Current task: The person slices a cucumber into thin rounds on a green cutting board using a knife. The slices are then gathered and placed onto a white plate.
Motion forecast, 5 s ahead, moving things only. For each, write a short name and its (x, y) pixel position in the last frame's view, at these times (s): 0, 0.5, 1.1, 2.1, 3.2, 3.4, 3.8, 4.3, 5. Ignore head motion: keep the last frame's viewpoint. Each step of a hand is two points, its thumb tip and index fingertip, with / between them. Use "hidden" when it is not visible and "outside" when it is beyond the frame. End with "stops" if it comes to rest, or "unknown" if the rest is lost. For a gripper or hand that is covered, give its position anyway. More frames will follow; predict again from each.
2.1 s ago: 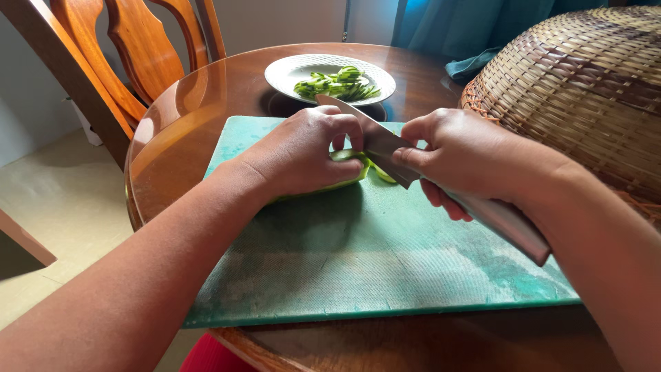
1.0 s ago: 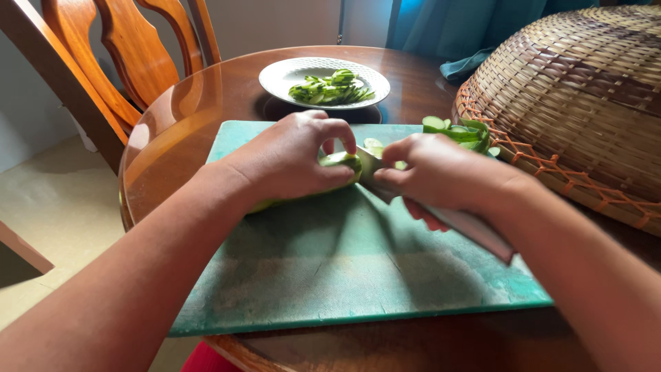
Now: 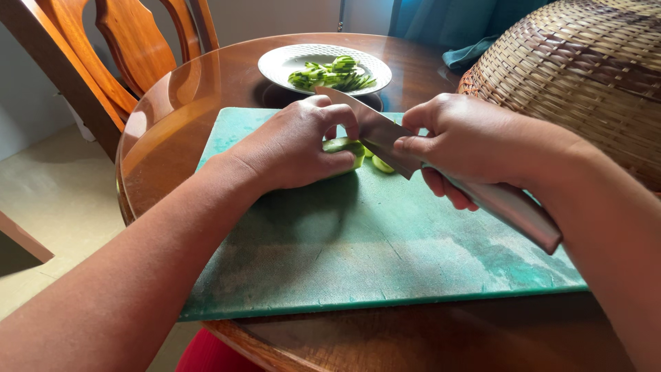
steel kitchen knife: (421, 161) (397, 183) (420, 156) (393, 179) (422, 162) (414, 163) (390, 182) (408, 173) (414, 159)
right hand: (391, 146)/(410, 169) (362, 161)/(380, 179) (391, 141)/(411, 163) (360, 154)/(377, 172) (392, 148)/(412, 170) (385, 149)/(404, 170) (354, 163)/(370, 180) (376, 159)/(392, 177) (384, 147)/(405, 167)

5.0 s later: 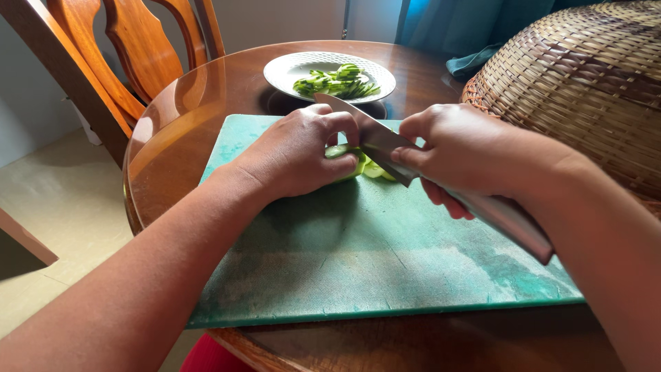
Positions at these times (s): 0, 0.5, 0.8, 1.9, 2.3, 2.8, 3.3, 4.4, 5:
steel kitchen knife: (419, 169) (414, 171) (420, 177) (421, 164) (411, 169) (394, 193) (422, 168) (390, 194) (421, 168)
right hand: (390, 156)/(410, 177) (381, 159)/(407, 184) (402, 165)/(423, 190) (398, 155)/(423, 180) (387, 158)/(411, 191) (365, 177)/(389, 202) (396, 157)/(423, 185) (363, 180)/(386, 206) (396, 156)/(420, 185)

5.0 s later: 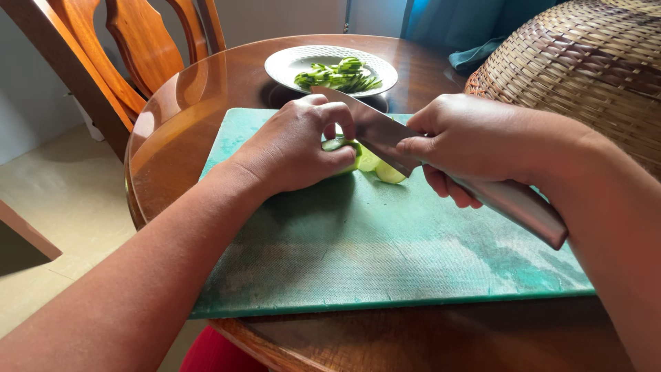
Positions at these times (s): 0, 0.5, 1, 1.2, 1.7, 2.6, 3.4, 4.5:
steel kitchen knife: (422, 159) (412, 164) (390, 187) (406, 180) (427, 159) (388, 188) (424, 162) (404, 184)
right hand: (397, 147)/(421, 177) (387, 151)/(418, 184) (366, 174)/(387, 197) (373, 171)/(397, 196) (399, 148)/(424, 175) (363, 174)/(384, 199) (393, 148)/(420, 177) (371, 174)/(397, 198)

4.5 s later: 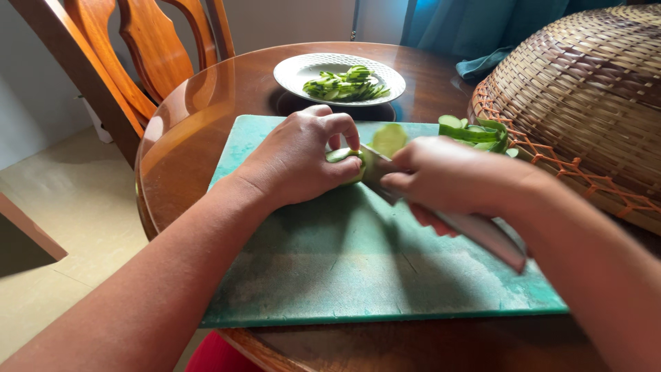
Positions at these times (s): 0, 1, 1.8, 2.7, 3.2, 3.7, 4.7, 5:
steel kitchen knife: (411, 192) (416, 176) (411, 190) (421, 173) (398, 194) (429, 171) (417, 186) (430, 170)
right hand: (378, 182)/(404, 206) (390, 161)/(418, 192) (380, 180)/(407, 205) (392, 159)/(423, 190) (371, 179)/(393, 205) (401, 157)/(426, 183) (382, 179)/(410, 203) (401, 156)/(421, 183)

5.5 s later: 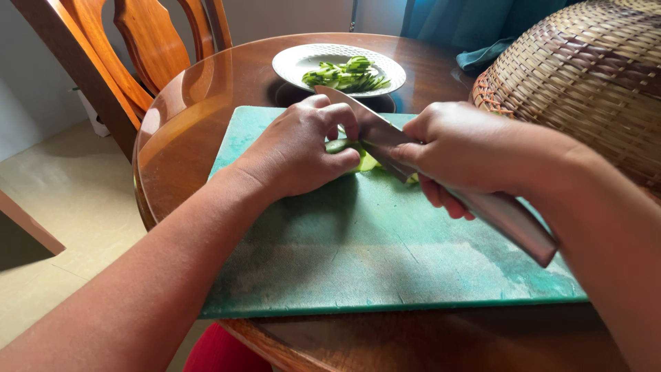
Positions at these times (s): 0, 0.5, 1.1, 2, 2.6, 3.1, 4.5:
steel kitchen knife: (419, 166) (394, 184) (429, 168) (404, 174) (428, 171) (428, 178) (422, 176)
right hand: (392, 151)/(423, 182) (364, 170)/(389, 196) (402, 152)/(420, 179) (375, 156)/(394, 182) (396, 156)/(423, 183) (399, 158)/(428, 189) (386, 152)/(413, 186)

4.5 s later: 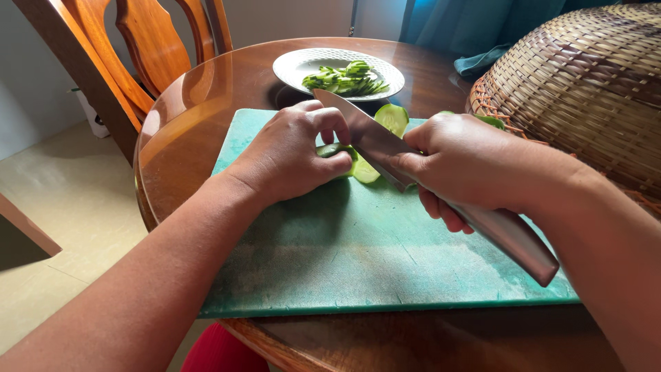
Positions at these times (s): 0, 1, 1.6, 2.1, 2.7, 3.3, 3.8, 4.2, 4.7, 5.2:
steel kitchen knife: (419, 179) (403, 193) (387, 198) (416, 184) (414, 177) (390, 184) (382, 198) (411, 176) (406, 180) (373, 192)
right hand: (384, 156)/(410, 189) (380, 173)/(402, 203) (359, 182)/(389, 212) (387, 168)/(406, 197) (377, 155)/(406, 189) (351, 162)/(379, 193) (352, 181)/(383, 206) (382, 158)/(406, 187) (372, 159)/(403, 188) (344, 174)/(370, 205)

